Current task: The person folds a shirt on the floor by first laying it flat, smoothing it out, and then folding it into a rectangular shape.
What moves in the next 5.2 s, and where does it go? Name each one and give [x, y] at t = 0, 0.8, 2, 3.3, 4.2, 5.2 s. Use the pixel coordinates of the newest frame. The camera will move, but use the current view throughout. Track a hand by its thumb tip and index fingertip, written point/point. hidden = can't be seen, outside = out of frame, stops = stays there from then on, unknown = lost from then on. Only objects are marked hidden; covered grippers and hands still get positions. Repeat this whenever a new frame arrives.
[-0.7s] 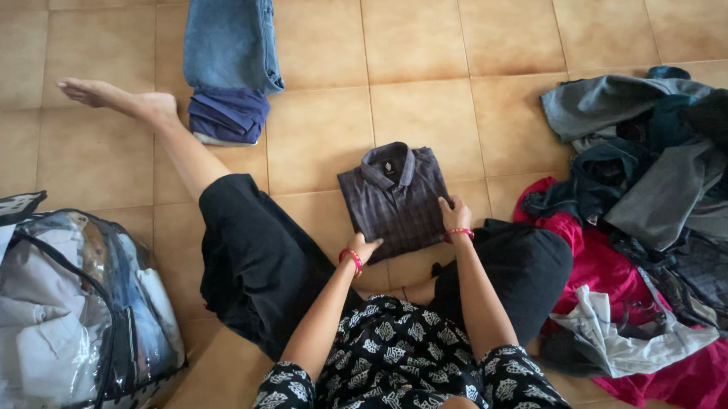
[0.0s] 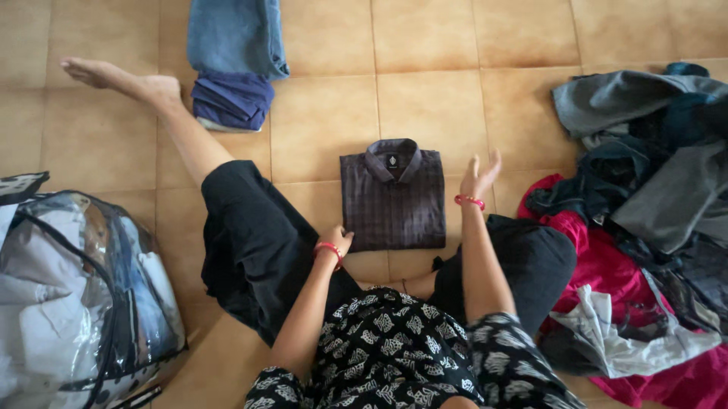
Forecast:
dark plaid collared shirt: [392, 200] [392, 200] [347, 208] [230, 20] [206, 17] [206, 17]
left hand: [353, 232]/[343, 229] [338, 219]/[336, 219] [327, 190]/[346, 194] [264, 154]/[272, 147] [263, 131]/[271, 124] [260, 136]/[264, 129]
right hand: [464, 156]/[480, 147] [335, 250]/[330, 226] [343, 239]/[331, 212] outside [263, 83]/[245, 53] [259, 128]/[242, 107]

